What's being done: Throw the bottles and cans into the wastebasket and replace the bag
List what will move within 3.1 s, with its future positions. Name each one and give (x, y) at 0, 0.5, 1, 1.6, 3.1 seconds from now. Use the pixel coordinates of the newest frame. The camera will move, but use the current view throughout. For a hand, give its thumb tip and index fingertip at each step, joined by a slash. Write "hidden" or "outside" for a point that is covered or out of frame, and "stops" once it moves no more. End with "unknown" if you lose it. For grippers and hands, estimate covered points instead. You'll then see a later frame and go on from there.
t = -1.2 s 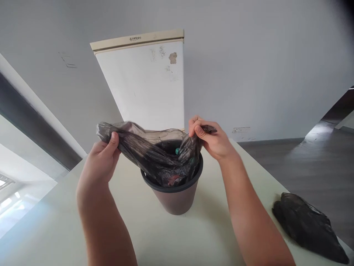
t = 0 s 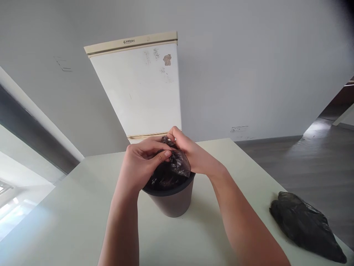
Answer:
filled black trash bag: (170, 167) (164, 171) (163, 172) (161, 168) (162, 165)
left hand: (172, 151)/(172, 149) (156, 150)/(165, 148) (158, 155)/(155, 165) (155, 145)/(155, 143) (137, 145)/(140, 149)
right hand: (165, 157)/(176, 146) (167, 153)/(174, 142) (165, 156)/(165, 159) (167, 155)/(177, 164) (187, 151)/(184, 152)

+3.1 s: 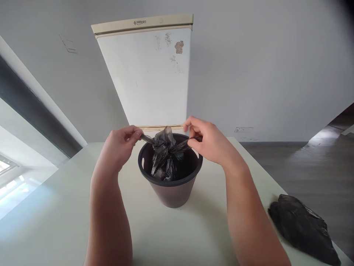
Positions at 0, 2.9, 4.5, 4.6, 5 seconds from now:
mauve wastebasket with dark rim: (171, 182) (166, 170) (171, 168) stops
filled black trash bag: (168, 155) hidden (257, 212) stops
left hand: (143, 132)/(144, 137) (152, 149)/(152, 149) (153, 137)/(153, 143) (157, 134)/(159, 142) (110, 119)/(122, 122)

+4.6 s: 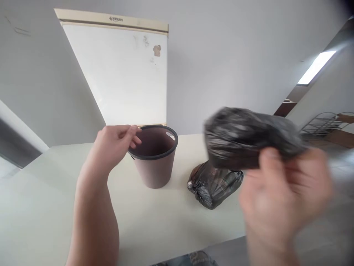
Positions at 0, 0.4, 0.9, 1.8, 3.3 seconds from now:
empty black trash bag: (250, 138) (92, 116) (113, 137) (119, 138) (120, 168)
left hand: (139, 128)/(141, 136) (95, 111)/(105, 115) (113, 118)/(115, 138) (73, 120)/(77, 122) (115, 132)/(103, 141)
right hand: (267, 149)/(270, 145) (147, 108)/(166, 131) (141, 112)/(150, 120) (163, 104)/(162, 108) (132, 130)/(137, 126)

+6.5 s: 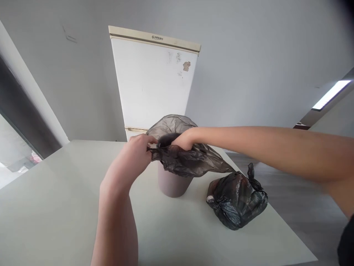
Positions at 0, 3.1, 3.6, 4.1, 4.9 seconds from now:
filled black trash bag: (237, 199) (237, 199) (195, 204) (162, 172) (166, 172)
empty black trash bag: (183, 148) (215, 145) stops
left hand: (146, 153)/(158, 144) (174, 182)/(178, 172) (189, 187)/(189, 187) (174, 173)/(178, 167) (151, 168)/(155, 167)
right hand: (163, 154)/(165, 152) (262, 160)/(256, 162) (218, 183)/(214, 183) (183, 174)/(180, 177) (187, 178)/(187, 178)

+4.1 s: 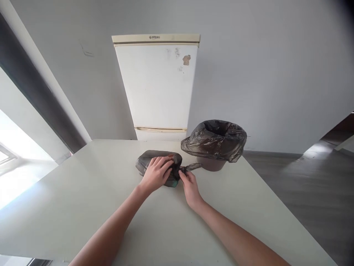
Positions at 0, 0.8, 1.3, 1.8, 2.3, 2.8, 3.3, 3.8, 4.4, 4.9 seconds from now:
filled black trash bag: (160, 167) (165, 168) (167, 173) (165, 170) (164, 168) (163, 170) (160, 172) (159, 179) (169, 175) (169, 177)
left hand: (170, 168)/(174, 163) (147, 163)/(151, 162) (164, 177)/(167, 172) (151, 165)/(155, 163) (144, 158)/(149, 163) (150, 158)/(146, 150) (134, 151)/(135, 155) (135, 153)/(133, 155) (150, 163)/(150, 151) (149, 166)/(149, 151)
right hand: (179, 170)/(177, 173) (184, 174)/(185, 174) (185, 172)/(185, 169) (182, 176)/(179, 177) (193, 174)/(183, 174) (177, 187)/(168, 184) (173, 189)/(176, 194) (172, 198)/(173, 199) (191, 185)/(169, 184) (172, 223)/(159, 237)

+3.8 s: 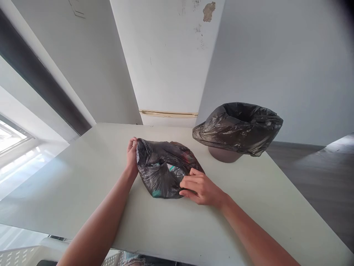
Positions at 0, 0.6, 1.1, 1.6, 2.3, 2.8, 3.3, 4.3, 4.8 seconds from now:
filled black trash bag: (166, 168) (177, 164) (175, 166) (176, 167) (178, 167) (180, 167) (166, 177) (176, 169) (178, 167)
clear bottle with teal cap: hidden hidden (174, 172) (174, 173) (110, 146) (102, 145) (97, 144) stops
clear bottle with teal cap: hidden hidden (161, 170) (161, 170) (161, 170) (161, 170) hidden hidden (171, 173)
left hand: (140, 140)/(138, 141) (156, 150)/(157, 138) (155, 153)/(155, 138) (153, 155)/(157, 149) unknown
right hand: (181, 192)/(182, 192) (202, 178)/(178, 175) (181, 217)/(166, 231) (184, 184)/(171, 185) (108, 140)/(116, 133) (95, 151)/(103, 134) (155, 161)/(148, 166) (172, 179)/(164, 164) (176, 177)/(159, 176)

